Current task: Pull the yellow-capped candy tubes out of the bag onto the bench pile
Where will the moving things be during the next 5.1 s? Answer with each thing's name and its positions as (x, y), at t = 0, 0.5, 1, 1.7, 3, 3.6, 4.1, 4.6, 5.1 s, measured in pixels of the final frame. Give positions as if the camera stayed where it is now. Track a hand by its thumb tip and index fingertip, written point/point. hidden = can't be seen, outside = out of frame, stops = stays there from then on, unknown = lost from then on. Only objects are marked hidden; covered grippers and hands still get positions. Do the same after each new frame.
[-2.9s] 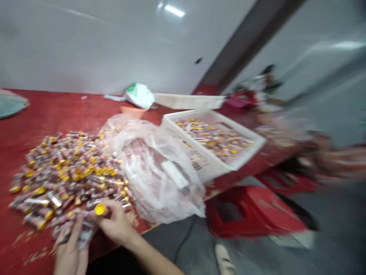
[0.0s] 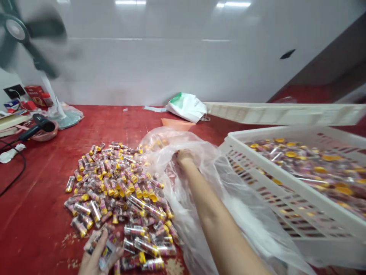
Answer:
bunch of printed label sleeves: (103, 247) (106, 243) (103, 261) (106, 269) outside (94, 251) (110, 251) (127, 252) (144, 252)
yellow-capped candy tube: hidden (145, 243) (135, 266) (132, 268) (124, 266) hidden hidden hidden hidden
handful of yellow-capped candy tubes: hidden hidden hidden hidden hidden (180, 166) (178, 165) (177, 164) (196, 195)
left hand: (107, 236)/(102, 228) (112, 226)/(111, 222) (103, 236)/(107, 233) (110, 245)/(109, 238) outside/(125, 265) (102, 235)/(102, 223) unknown
right hand: (169, 152)/(173, 147) (157, 255)/(152, 239) outside/(141, 264) outside outside/(130, 269) (153, 183)/(149, 175) unknown

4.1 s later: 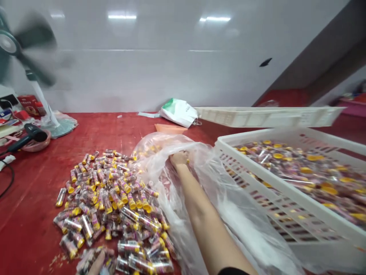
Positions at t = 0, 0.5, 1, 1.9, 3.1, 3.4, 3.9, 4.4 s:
translucent plastic bag: (217, 206) (217, 206) (217, 206) (217, 206) (217, 206) (217, 206) (206, 218) (216, 227)
handful of yellow-capped candy tubes: (172, 175) (172, 174) (191, 206) (191, 206) (191, 206) (191, 206) (191, 206) (188, 196)

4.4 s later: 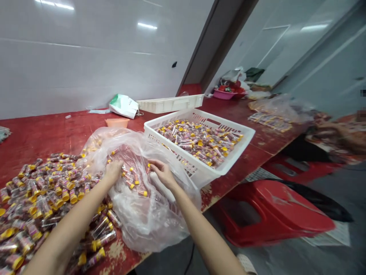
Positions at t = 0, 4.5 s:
translucent plastic bag: (146, 191) (136, 191)
left hand: (127, 168)/(125, 163) (112, 251)/(109, 242)
right hand: (149, 164)/(147, 162) (211, 192)/(207, 192)

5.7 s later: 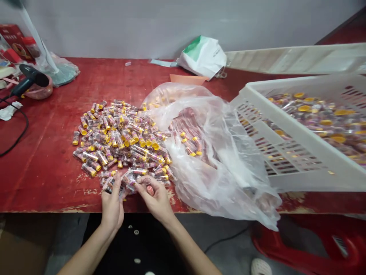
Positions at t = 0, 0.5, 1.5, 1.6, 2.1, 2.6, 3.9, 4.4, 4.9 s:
bunch of printed label sleeves: (117, 186) (121, 187) (122, 192) (124, 191) (123, 191) (110, 183) (119, 185) (127, 188) (125, 190)
yellow-capped candy tube: (140, 186) (142, 183) (143, 196) (143, 193) (138, 187) hidden hidden hidden hidden
yellow-capped candy tube: hidden hidden hidden hidden hidden hidden (166, 171) (160, 184) (154, 194)
left hand: (122, 177)/(120, 175) (127, 174)/(122, 172) (134, 184)/(132, 182) (138, 187)/(134, 183) (138, 187)/(129, 173) (114, 171)/(114, 163) (123, 169)/(121, 168) (126, 172)/(130, 172) (132, 174)/(129, 175)
right hand: (135, 183)/(136, 184) (145, 186)/(141, 176) (155, 209)/(148, 192) (156, 205)/(151, 189) (149, 197)/(145, 189) (138, 129)/(133, 123) (171, 173)/(159, 167) (164, 187)/(168, 175) (169, 199)/(161, 190)

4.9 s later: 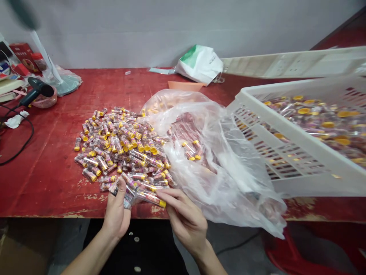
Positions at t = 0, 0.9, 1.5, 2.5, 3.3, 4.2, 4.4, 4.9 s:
bunch of printed label sleeves: (123, 194) (127, 193) (130, 196) (125, 185) (122, 188) (128, 184) (129, 185) (122, 179)
yellow-capped candy tube: (151, 199) (152, 198) (139, 186) hidden hidden hidden hidden hidden
yellow-capped candy tube: hidden hidden hidden hidden (152, 189) (149, 187) (146, 185) (137, 141)
left hand: (129, 179)/(128, 180) (138, 182)/(133, 179) (139, 182)/(140, 178) (133, 173)/(128, 173) (126, 170)/(123, 166) (144, 181)/(137, 172) (147, 183)/(141, 175) (120, 167)/(123, 161)
right hand: (167, 204)/(157, 194) (168, 207)/(161, 196) (149, 193)/(144, 185) (184, 149)/(184, 146) (155, 192)/(150, 179) (161, 199)/(154, 182) (158, 192)/(151, 184) (148, 146)/(142, 141)

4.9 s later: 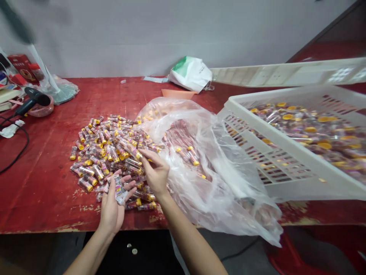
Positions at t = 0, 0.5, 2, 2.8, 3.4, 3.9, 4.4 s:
bunch of printed label sleeves: (118, 189) (120, 193) (130, 202) (125, 202) (124, 205) (130, 205) (125, 206)
yellow-capped candy tube: hidden hidden (157, 194) (158, 195) (159, 200) (156, 206) (150, 205)
left hand: (116, 176)/(119, 170) (127, 183)/(124, 178) (134, 186)/(128, 181) (134, 186)/(131, 184) (136, 191)/(127, 196) (138, 195)/(137, 193) (131, 197)/(129, 191)
right hand: (143, 156)/(137, 150) (191, 154)/(191, 152) (142, 184)/(142, 187) (170, 201)/(159, 188) (168, 207)/(167, 195) (150, 199)/(149, 201) (137, 203)/(136, 197)

